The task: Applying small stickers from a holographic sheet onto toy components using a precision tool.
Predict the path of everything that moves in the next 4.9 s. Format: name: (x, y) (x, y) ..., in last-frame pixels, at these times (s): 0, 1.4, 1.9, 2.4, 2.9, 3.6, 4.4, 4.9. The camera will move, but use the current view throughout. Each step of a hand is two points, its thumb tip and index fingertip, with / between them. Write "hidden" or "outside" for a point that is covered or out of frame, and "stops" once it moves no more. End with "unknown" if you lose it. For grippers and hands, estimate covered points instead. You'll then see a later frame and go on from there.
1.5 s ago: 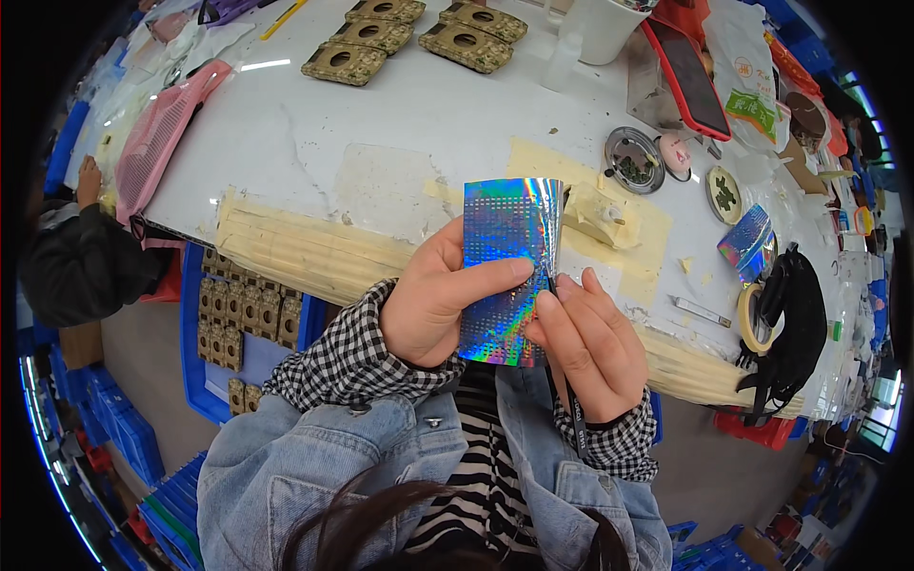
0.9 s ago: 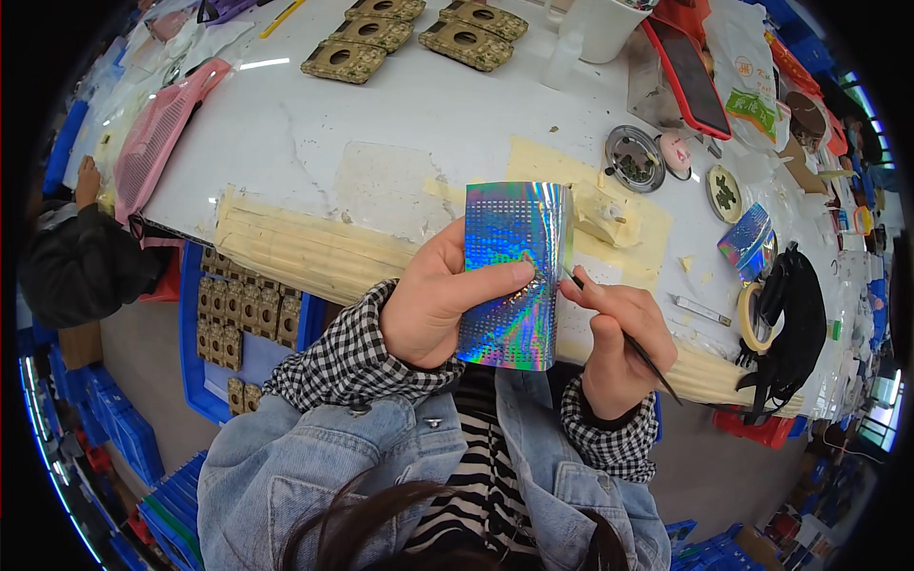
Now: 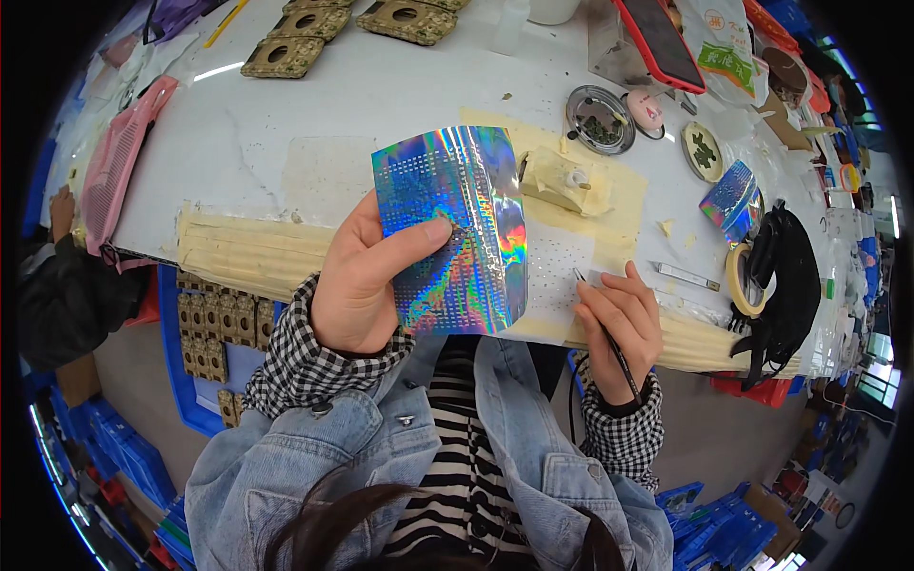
holographic sticker sheet: (453, 230) (456, 235) (465, 254) (467, 260) (464, 259) (468, 260) (471, 257) (443, 230)
black tweezers: (611, 340) (627, 342) (590, 350) (581, 352) (580, 351) (548, 362) (557, 368) (611, 343)
left hand: (444, 223)/(453, 184) (450, 230)/(457, 185) (479, 259)/(496, 225) (487, 267)/(503, 221) (484, 269)/(496, 224) (484, 257)/(496, 228) (485, 253)/(497, 224) (438, 227)/(458, 194)
right hand: (578, 307)/(583, 287) (595, 307)/(600, 292) (521, 339)/(548, 275) (515, 328)/(539, 271) (513, 324)/(537, 267) (497, 323)/(508, 277) (499, 334)/(513, 289) (580, 315)/(588, 284)

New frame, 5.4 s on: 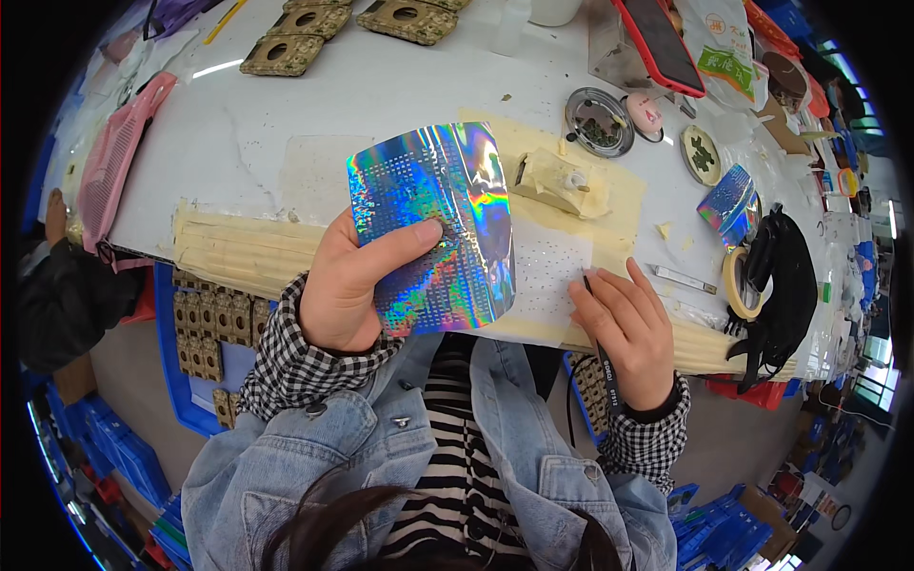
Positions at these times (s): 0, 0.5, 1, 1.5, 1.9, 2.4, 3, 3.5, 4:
holographic sticker sheet: (434, 230) (432, 230) (458, 252) (469, 262) (466, 259) (459, 259) (456, 262) (477, 257) (477, 265)
black tweezers: (603, 347) (617, 343) (632, 355) (581, 360) (566, 364) (565, 359) (563, 363) (588, 364) (587, 375)
left hand: (430, 227)/(448, 195) (429, 228)/(443, 194) (466, 249)/(479, 217) (482, 263)/(495, 223) (485, 268)/(495, 220) (483, 269)/(487, 221) (482, 271)/(479, 218) (475, 253)/(481, 206) (473, 256)/(488, 216)
right hand: (581, 317)/(581, 286) (589, 319)/(596, 308) (605, 376)/(601, 287) (512, 343)/(525, 301) (503, 340)/(506, 300) (504, 332)/(507, 293) (503, 328)/(506, 289) (519, 340)/(535, 296) (524, 356)/(540, 315)

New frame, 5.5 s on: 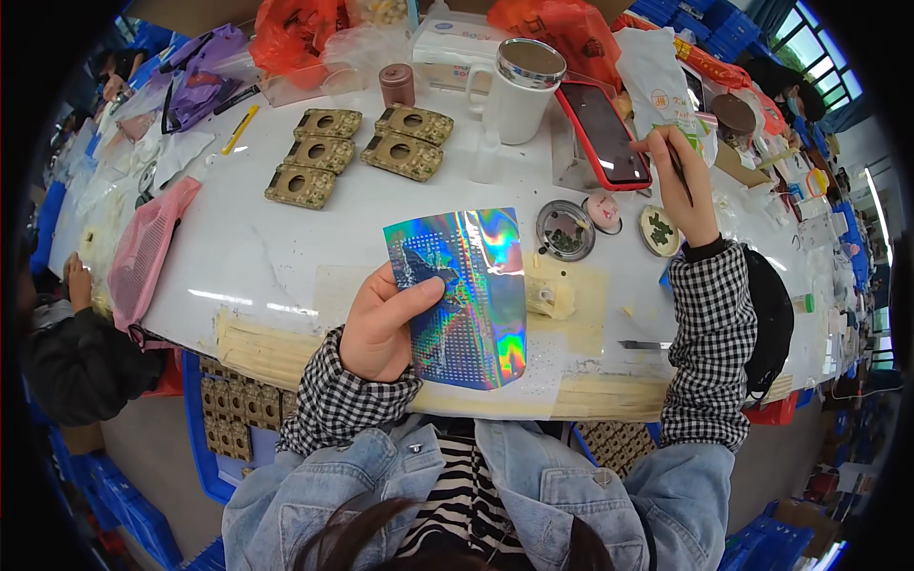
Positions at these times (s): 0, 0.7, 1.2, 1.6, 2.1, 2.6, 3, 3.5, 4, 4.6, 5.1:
black tweezers: (677, 168) (640, 99) (647, 119) (632, 119) (688, 178) (676, 189) (677, 187) (668, 184) (672, 187) (674, 183) (665, 186)
right hand: (655, 137)/(650, 146) (611, 79)/(605, 88) (620, 93)/(613, 101) (607, 98)/(603, 98) (661, 130)/(646, 145) (655, 142)/(642, 159) (655, 141)/(643, 152) (649, 143)/(635, 151) (649, 145)/(639, 152) (656, 139)/(644, 145) (646, 144)/(636, 150)

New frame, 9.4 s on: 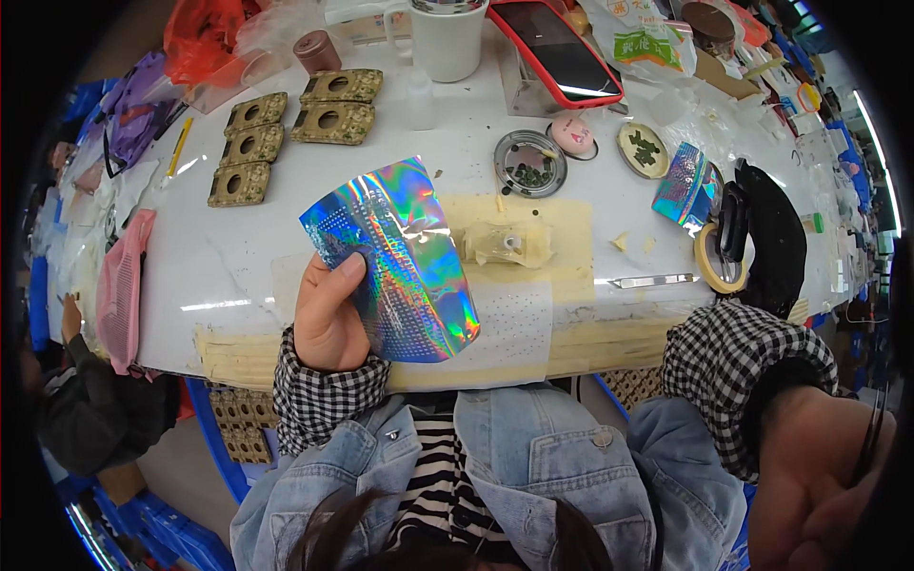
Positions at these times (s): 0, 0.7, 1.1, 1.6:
black tweezers: hidden (752, 100) (633, 78) (634, 72)

